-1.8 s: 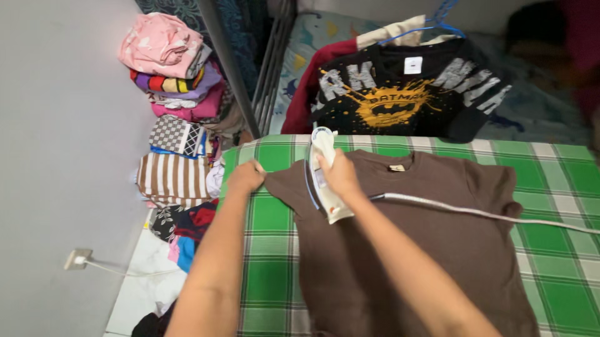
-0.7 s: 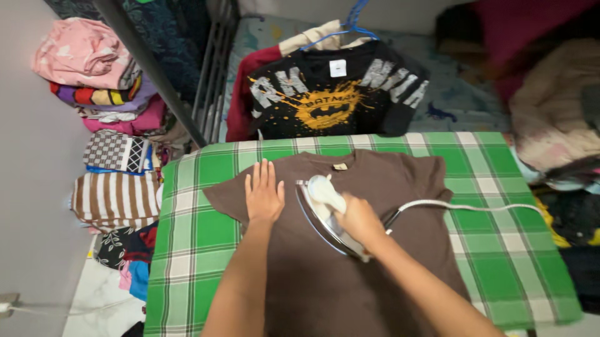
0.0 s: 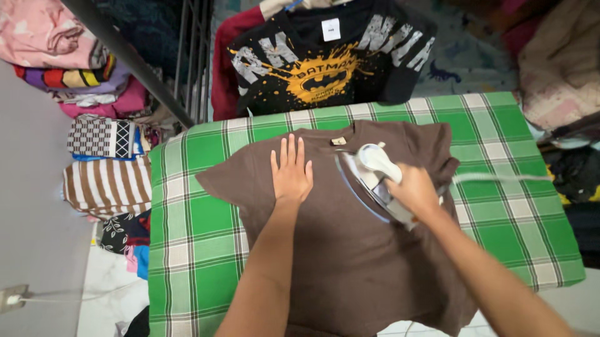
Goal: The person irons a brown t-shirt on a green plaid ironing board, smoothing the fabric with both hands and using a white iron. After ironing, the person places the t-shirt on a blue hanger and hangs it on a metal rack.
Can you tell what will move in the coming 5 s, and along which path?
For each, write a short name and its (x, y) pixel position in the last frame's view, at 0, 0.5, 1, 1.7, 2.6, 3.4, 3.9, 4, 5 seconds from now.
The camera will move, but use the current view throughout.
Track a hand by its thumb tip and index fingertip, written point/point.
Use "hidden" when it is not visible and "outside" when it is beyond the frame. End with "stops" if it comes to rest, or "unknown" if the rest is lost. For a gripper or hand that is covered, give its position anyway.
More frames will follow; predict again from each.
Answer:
white iron: (377, 185) (394, 203) (383, 132) (433, 217) (359, 216) (267, 226) (320, 235) (316, 236) (347, 225)
brown t-shirt: (347, 229) (347, 229) (347, 229) (347, 229) (365, 240) (357, 217) (351, 214) (347, 209) (367, 220)
left hand: (310, 163)/(299, 139) (311, 165)/(302, 142) (310, 165)/(297, 140) (325, 187)/(305, 167) (240, 209)/(239, 214) (241, 251)/(243, 257) (237, 253)/(240, 261) (236, 253)/(240, 261) (278, 222)/(254, 215)
right hand: (386, 180)/(391, 173) (401, 199)/(412, 195) (393, 119)/(401, 115) (453, 212)/(442, 200) (365, 209)/(358, 200) (267, 218)/(261, 211) (319, 228)/(316, 219) (314, 228)/(310, 219) (350, 215)/(351, 205)

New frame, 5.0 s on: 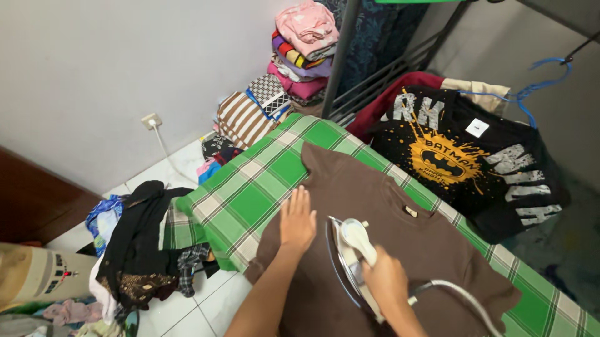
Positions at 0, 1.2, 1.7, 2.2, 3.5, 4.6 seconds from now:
white iron: (355, 265) (378, 209) (448, 297) (469, 264) (302, 215) outside
left hand: (314, 211)/(306, 190) (333, 214)/(333, 189) (390, 240)/(397, 212) (380, 240)/(388, 213) (269, 187)/(264, 189) (349, 242)/(363, 218)
right hand: (366, 261)/(374, 257) (387, 206)/(389, 202) (463, 296)/(471, 300) (483, 255)/(485, 259) (302, 208)/(306, 203) outside

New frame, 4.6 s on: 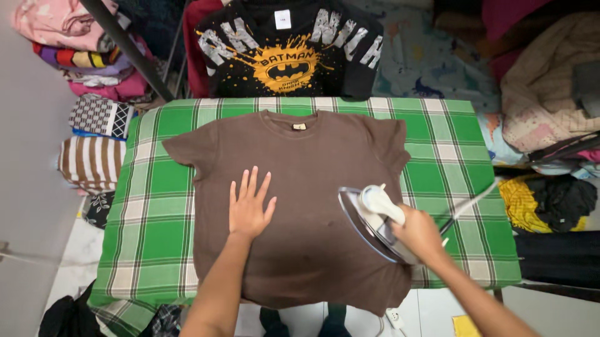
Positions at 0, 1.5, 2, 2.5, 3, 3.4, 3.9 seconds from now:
white iron: (379, 223) (475, 212) (462, 210) stops
brown t-shirt: (300, 206) (300, 206) (303, 204) (306, 169) (308, 160) (303, 168) (307, 170)
left hand: (274, 199)/(268, 173) (222, 188)/(198, 178) (205, 162)/(193, 160) (234, 149)/(212, 130) (217, 211)/(224, 194) (207, 218)/(201, 213) (201, 232)/(218, 199)
right hand: (393, 221)/(393, 212) (487, 197)/(513, 202) (390, 162)/(392, 163) (375, 148)/(386, 132) (389, 200)/(392, 187) (408, 208)/(407, 207) (401, 213)/(403, 212)

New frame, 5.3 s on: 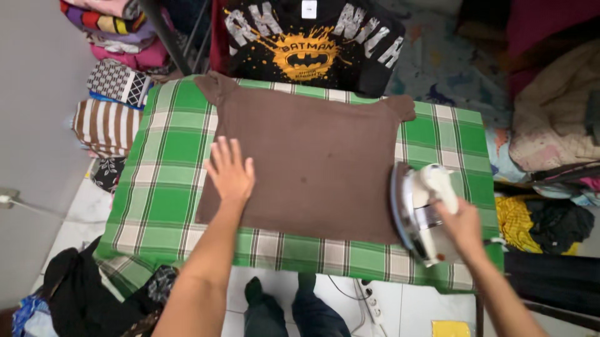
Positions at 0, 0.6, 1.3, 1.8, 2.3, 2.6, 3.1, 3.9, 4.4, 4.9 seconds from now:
white iron: (425, 213) (388, 164) (378, 233) (345, 167) (348, 242) (332, 215) (250, 171) (221, 148) (219, 148) (287, 170)
left hand: (251, 160)/(237, 140) (270, 158)/(265, 135) (240, 161)/(237, 136) (235, 169)/(230, 145) (222, 195)/(217, 172) (223, 198)/(217, 173) (209, 198)/(204, 173) (199, 198)/(198, 175) (197, 198)/(197, 174) (229, 154)/(219, 133)
right hand: (435, 205)/(440, 203) (398, 154)/(408, 159) (394, 232)/(399, 226) (356, 162)/(355, 153) (365, 248)/(359, 237) (342, 211)/(347, 206) (258, 165)/(264, 158) (227, 141)/(237, 136) (226, 139)/(235, 135) (296, 162)/(304, 158)

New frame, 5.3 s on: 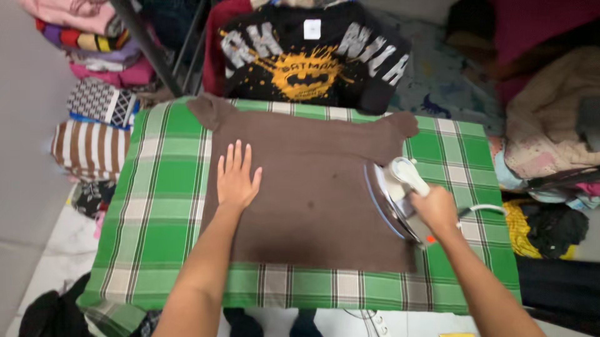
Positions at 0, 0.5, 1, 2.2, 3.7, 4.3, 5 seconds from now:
white iron: (399, 201) (378, 211) (256, 203) (205, 212) (219, 187) (277, 244) (319, 225)
left hand: (259, 170)/(247, 145) (243, 168)/(245, 144) (183, 178)/(181, 153) (176, 178)/(180, 156) (176, 178)/(181, 155) (210, 171)/(205, 155) (260, 195)/(258, 169)
right hand: (411, 192)/(418, 192) (391, 209)/(392, 203) (263, 203)/(267, 196) (200, 198)/(213, 191) (216, 171)/(233, 169) (282, 237)/(289, 235) (326, 222)/(334, 220)

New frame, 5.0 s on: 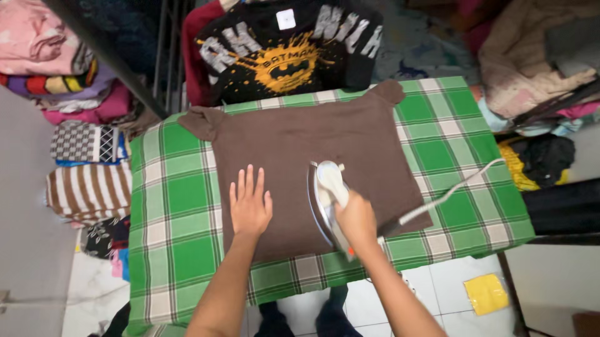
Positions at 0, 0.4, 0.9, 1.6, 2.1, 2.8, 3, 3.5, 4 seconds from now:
white iron: (332, 208) (337, 197) (367, 198) (359, 148) (377, 201) (396, 195) (344, 209) (358, 157) (438, 158)
left hand: (267, 194)/(260, 169) (264, 193)/(256, 168) (265, 194)/(257, 168) (264, 192)/(257, 167) (261, 196)/(255, 171) (258, 210)/(249, 184) (253, 208)/(243, 184) (252, 209)/(235, 185) (249, 177)/(231, 161)
right hand: (338, 204)/(344, 200) (343, 189)/(352, 189) (375, 191)/(384, 189) (368, 142)/(369, 133) (400, 203)/(393, 197) (404, 189)/(405, 183) (354, 205)/(353, 198) (368, 153)/(369, 146) (452, 146)/(470, 133)

